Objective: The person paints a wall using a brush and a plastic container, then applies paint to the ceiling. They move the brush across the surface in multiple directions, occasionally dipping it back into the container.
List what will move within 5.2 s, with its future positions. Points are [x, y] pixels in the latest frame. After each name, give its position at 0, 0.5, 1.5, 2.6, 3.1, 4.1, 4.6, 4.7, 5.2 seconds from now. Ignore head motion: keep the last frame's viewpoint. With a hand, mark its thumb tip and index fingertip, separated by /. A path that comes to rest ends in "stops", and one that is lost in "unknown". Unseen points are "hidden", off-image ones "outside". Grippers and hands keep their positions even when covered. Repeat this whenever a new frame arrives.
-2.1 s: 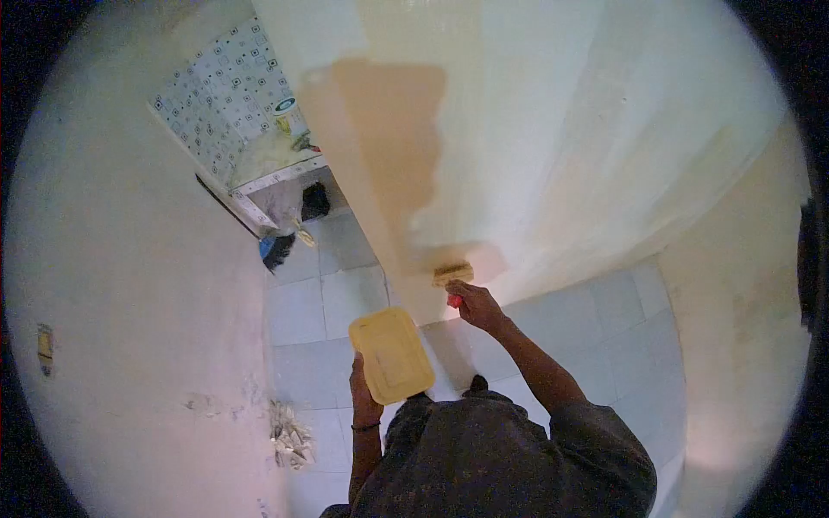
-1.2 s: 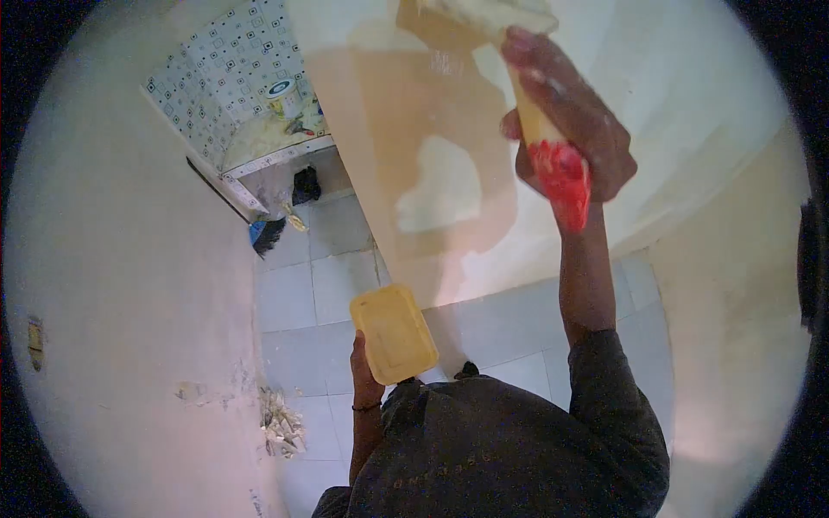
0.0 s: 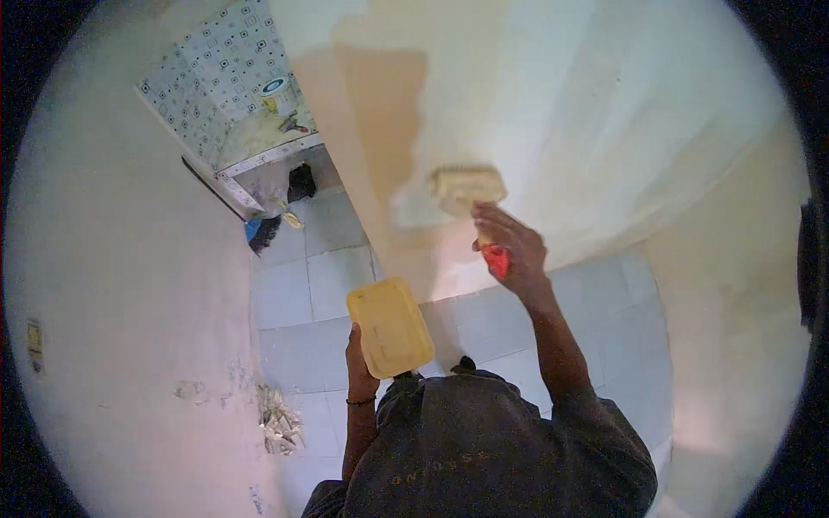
yellow plastic paint container: [390, 328] [393, 329] [391, 328] [390, 331] [403, 320] [406, 312] [422, 272] [421, 262] [374, 298]
wide paintbrush with red-tipped handle: [478, 214] [518, 75] [479, 225] [474, 256] [536, 135] [481, 243] [459, 38] outside [465, 113]
left hand: [355, 326]/[376, 313] [358, 328]/[376, 316] [354, 325]/[379, 314] [354, 328]/[373, 313] [364, 315]/[388, 305] [365, 307]/[386, 293] [377, 266]/[401, 257] [373, 254]/[399, 248] [333, 299]/[352, 283]
right hand: [481, 236]/[478, 222] [499, 139]/[525, 99] [480, 246]/[481, 228] [477, 268]/[472, 258] [518, 195]/[538, 157] [482, 256]/[478, 242] [467, 92]/[467, 55] [443, 24]/outside [470, 182]/[466, 158]

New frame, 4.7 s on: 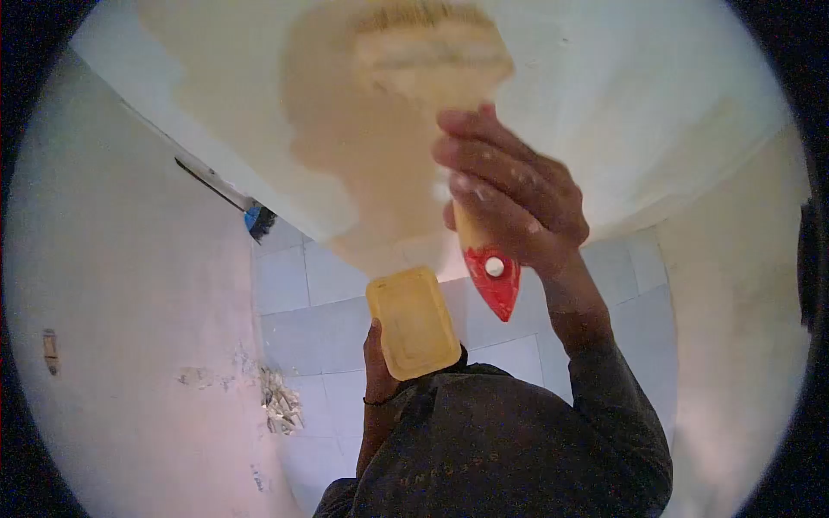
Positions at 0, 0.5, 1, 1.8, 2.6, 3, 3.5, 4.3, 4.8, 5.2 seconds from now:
yellow plastic paint container: [414, 324] [374, 352] [351, 356] [338, 364] [346, 373] [351, 379] [361, 368] [368, 364] [375, 358] [384, 351]
wide paintbrush with red-tipped handle: [451, 117] [461, 264] [448, 297] [440, 355] [408, 310] [410, 326] [482, 307] [446, 330] [384, 351] [385, 344]
left hand: [374, 320]/[396, 306] [341, 356]/[356, 336] [321, 369]/[329, 349] [310, 367]/[322, 352] unknown
right hand: [449, 204]/[452, 169] [456, 325]/[455, 317] [449, 293]/[451, 288] [451, 358]/[448, 362] [402, 313]/[407, 318] [422, 333]/[411, 345] [481, 359]/[454, 347] [458, 359]/[440, 360] [416, 383]/[423, 366] [410, 375]/[421, 354]

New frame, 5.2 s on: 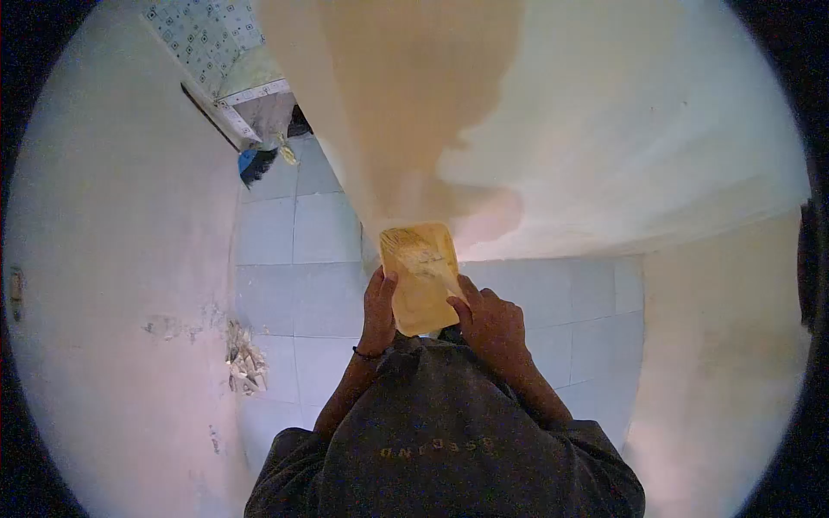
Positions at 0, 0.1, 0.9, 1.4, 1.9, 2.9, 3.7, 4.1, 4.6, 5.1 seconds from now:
yellow plastic paint container: [421, 278] [423, 281] [448, 242] [423, 240] [474, 300] [460, 248] [516, 269] [513, 294] [510, 313] [464, 299]
wide paintbrush with red-tipped handle: [430, 264] [433, 268] [453, 268] [478, 225] [563, 239] [630, 162] [533, 256] [568, 250] [682, 264] [573, 218]
left hand: [390, 271]/[404, 263] [393, 275]/[407, 266] [400, 240]/[420, 226] [371, 212]/[416, 207] [452, 278]/[476, 268] [431, 235]/[449, 226] [488, 262]/[492, 248] [495, 300]/[497, 283] [488, 319]/[491, 303] [436, 309]/[442, 292]
right hand: [456, 302]/[468, 282] [459, 306]/[470, 286] [487, 310]/[479, 304] [501, 285]/[480, 294] [586, 274]/[558, 276] [640, 211]/[610, 203] [541, 272]/[527, 280] [576, 275]/[564, 282] [670, 295]/[644, 278] [571, 241]/[552, 237]

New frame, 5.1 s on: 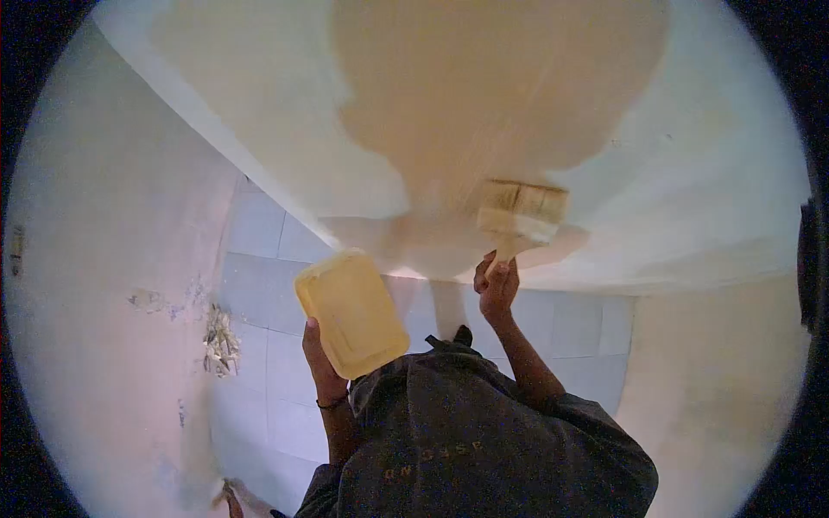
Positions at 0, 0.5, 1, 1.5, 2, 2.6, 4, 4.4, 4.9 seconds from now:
yellow plastic paint container: [352, 315] [343, 293] [384, 279] [431, 273] [446, 274] [442, 269] [441, 287] [456, 289] [511, 260]
wide paintbrush with red-tipped handle: [517, 229] [446, 286] [509, 259] [591, 188] [541, 237] [522, 265] [600, 243] [607, 261] [572, 220]
left hand: [309, 319]/[331, 303] [300, 293]/[322, 279] [346, 270]/[370, 259] [387, 243]/[413, 237] [413, 251]/[435, 244] [404, 246]/[431, 240] [405, 260]/[434, 255] [417, 264]/[450, 260] [481, 230]/[507, 241]
right hand: [511, 258]/[489, 253] [446, 307]/[443, 316] [517, 295]/[504, 305] [579, 234]/[545, 242] [540, 283]/[519, 292] [521, 308]/[503, 318] [605, 316]/[576, 316] [598, 331]/[572, 330] [578, 276]/[559, 284]

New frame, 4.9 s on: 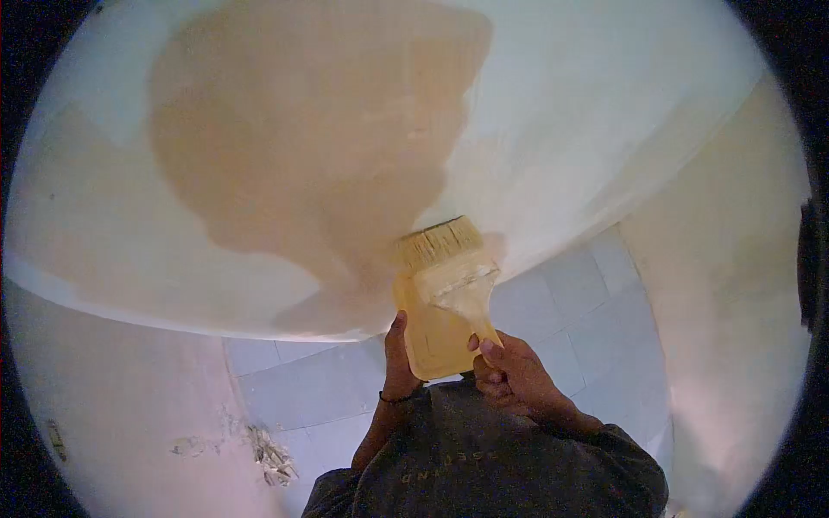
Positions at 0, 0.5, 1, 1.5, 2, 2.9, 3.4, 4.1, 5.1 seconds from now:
yellow plastic paint container: [440, 324] [423, 363] [422, 380] [406, 328] [406, 322] [364, 364] [357, 380] [346, 381] [333, 381]
wide paintbrush with red-tipped handle: [460, 282] [432, 338] [443, 357] [433, 296] [456, 258] [466, 158] [421, 293] [403, 327] [375, 305]
left hand: [398, 313]/[431, 306] [385, 356]/[413, 348] [384, 357]/[412, 349] [369, 321]/[396, 313] [370, 318]/[391, 304] [328, 363]/[352, 346] [322, 372]/[347, 358] [314, 380]/[331, 365] [308, 375]/[323, 362]
right hand: [485, 338]/[472, 350] [452, 400]/[441, 405] [454, 399]/[442, 400] [442, 340]/[437, 348] [467, 304]/[462, 313] [491, 252]/[450, 242] [451, 352]/[437, 344] [412, 344]/[412, 353] [395, 355]/[388, 356]

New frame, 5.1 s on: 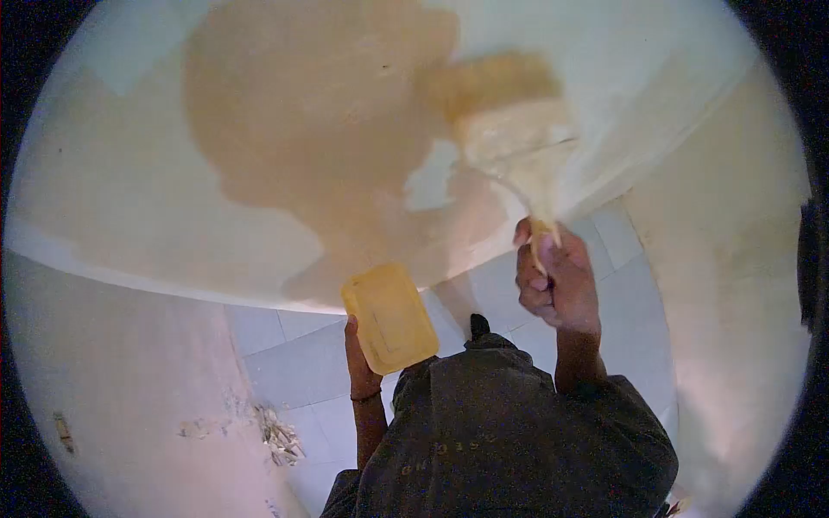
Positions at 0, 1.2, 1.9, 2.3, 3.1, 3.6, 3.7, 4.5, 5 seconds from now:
yellow plastic paint container: [390, 319] [412, 316] [448, 319] [535, 283] [585, 286] [533, 343] [524, 351] [435, 413] [435, 392]
wide paintbrush with red-tipped handle: [521, 155] [469, 231] [584, 192] [583, 308] [627, 288] [638, 304] [618, 308] [671, 408] [490, 311]
left hand: [356, 311]/[376, 294] [381, 322]/[394, 306] [413, 317]/[434, 288] [504, 281]/[515, 260] [555, 267]/[569, 267] [501, 323]/[527, 315] [485, 338]/[513, 327] [398, 422]/[417, 395] [397, 403]/[414, 379]
right hand: [552, 223]/[525, 237] [467, 258]/[466, 264] [628, 274]/[609, 295] [597, 376]/[578, 375] [619, 352]/[609, 360] [623, 384]/[613, 387] [612, 388]/[598, 394] [631, 475]/[574, 456] [510, 346]/[498, 352]

